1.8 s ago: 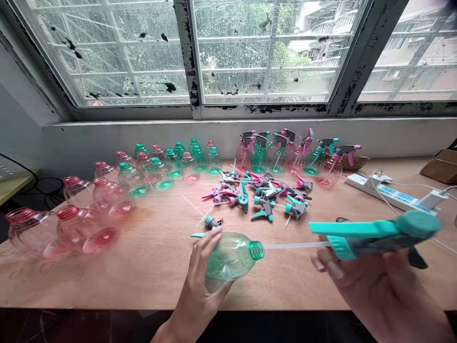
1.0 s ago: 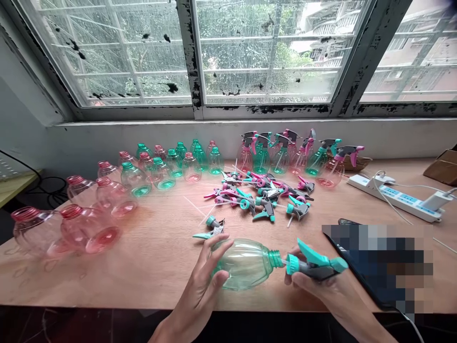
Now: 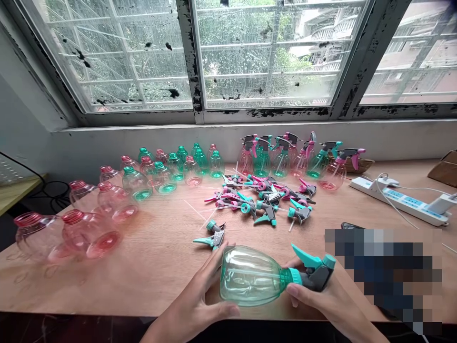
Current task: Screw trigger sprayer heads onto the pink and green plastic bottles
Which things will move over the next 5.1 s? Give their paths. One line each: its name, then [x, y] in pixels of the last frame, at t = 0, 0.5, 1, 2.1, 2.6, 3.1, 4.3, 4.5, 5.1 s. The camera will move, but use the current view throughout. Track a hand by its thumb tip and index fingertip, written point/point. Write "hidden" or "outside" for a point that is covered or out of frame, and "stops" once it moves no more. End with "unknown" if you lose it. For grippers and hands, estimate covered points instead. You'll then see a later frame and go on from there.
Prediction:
left hand: [237, 309]/[226, 242] [240, 317]/[226, 241] [237, 314]/[224, 241] [234, 307]/[223, 241] [233, 308]/[221, 241] [232, 306]/[222, 243] [237, 317]/[224, 243] [234, 306]/[222, 241] [238, 324]/[224, 242]

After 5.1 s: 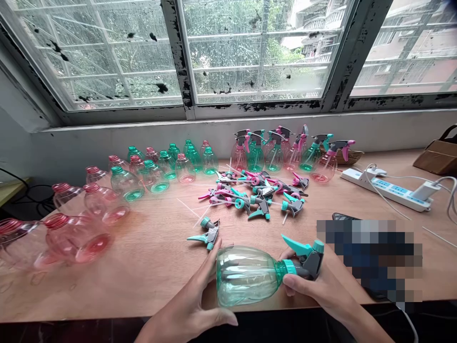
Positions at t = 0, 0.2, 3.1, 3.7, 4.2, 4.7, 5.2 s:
green plastic bottle: [248, 275] [248, 276] hidden [261, 274] [246, 259] [250, 263] [249, 263]
teal and grey trigger sprayer head: [307, 261] [306, 260] hidden [323, 258] [302, 250] [307, 256] [305, 255]
left hand: [232, 319]/[217, 239] [232, 310]/[220, 240] [290, 243]/[292, 234] [251, 308]/[233, 240] [239, 284]/[220, 231] [240, 294]/[220, 232] [238, 288]/[219, 231]

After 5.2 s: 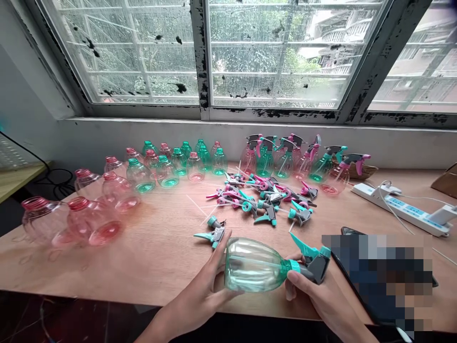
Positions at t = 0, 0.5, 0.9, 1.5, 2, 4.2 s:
green plastic bottle: [255, 265] [255, 266] [254, 266] [253, 255] [257, 253] [311, 176]
teal and grey trigger sprayer head: [313, 264] [313, 263] [313, 265] [313, 269] [319, 271] [317, 151]
left hand: [243, 288]/[227, 230] [242, 296]/[228, 233] [240, 292]/[228, 233] [242, 274]/[234, 235] [238, 273]/[235, 251] unknown
right hand: [286, 267]/[287, 267] [288, 268]/[286, 265] [286, 271]/[284, 273] [281, 270]/[282, 268] [282, 272]/[283, 266] [318, 167]/[319, 164]

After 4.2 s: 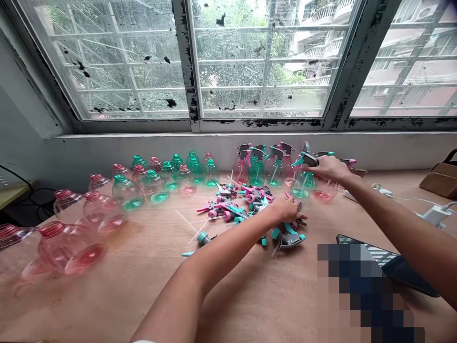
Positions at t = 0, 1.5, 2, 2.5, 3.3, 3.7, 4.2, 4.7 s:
pink plastic bottle: [71, 248] hidden [163, 316] [236, 300] [234, 290] [237, 287] [250, 295] [242, 295]
pink and grey trigger sprayer head: hidden [289, 218] [289, 218] [292, 217] [295, 171] [298, 213] [304, 293] [298, 305]
right hand: [310, 174]/[310, 171] [282, 300]/[278, 249] [306, 250]/[288, 233] [292, 218]/[288, 211] [303, 192]/[301, 175] unknown

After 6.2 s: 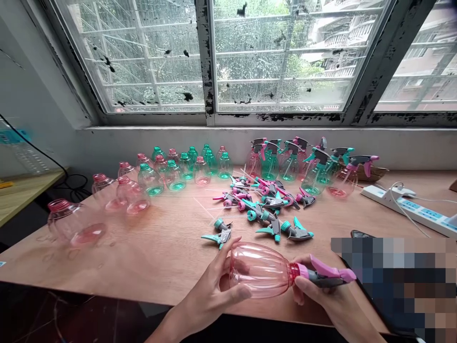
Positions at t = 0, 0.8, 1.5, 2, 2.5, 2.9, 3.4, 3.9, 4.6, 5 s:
left hand: [250, 291]/[242, 238] [253, 313]/[236, 233] [249, 307]/[231, 232] [252, 312]/[229, 231] [253, 312]/[229, 231] [251, 306]/[229, 232] [252, 308]/[231, 230] [252, 313]/[231, 232] [250, 308]/[231, 232] [248, 300]/[230, 232]

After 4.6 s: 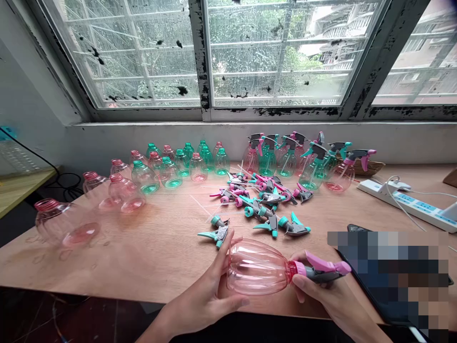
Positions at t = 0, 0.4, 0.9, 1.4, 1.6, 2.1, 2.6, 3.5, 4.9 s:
left hand: [247, 304]/[227, 229] [245, 297]/[227, 229] [244, 296]/[225, 229] [244, 294]/[227, 229] [250, 312]/[226, 229] [250, 311]/[226, 229] [250, 313]/[226, 229] [247, 304]/[227, 229] [252, 300]/[234, 230]

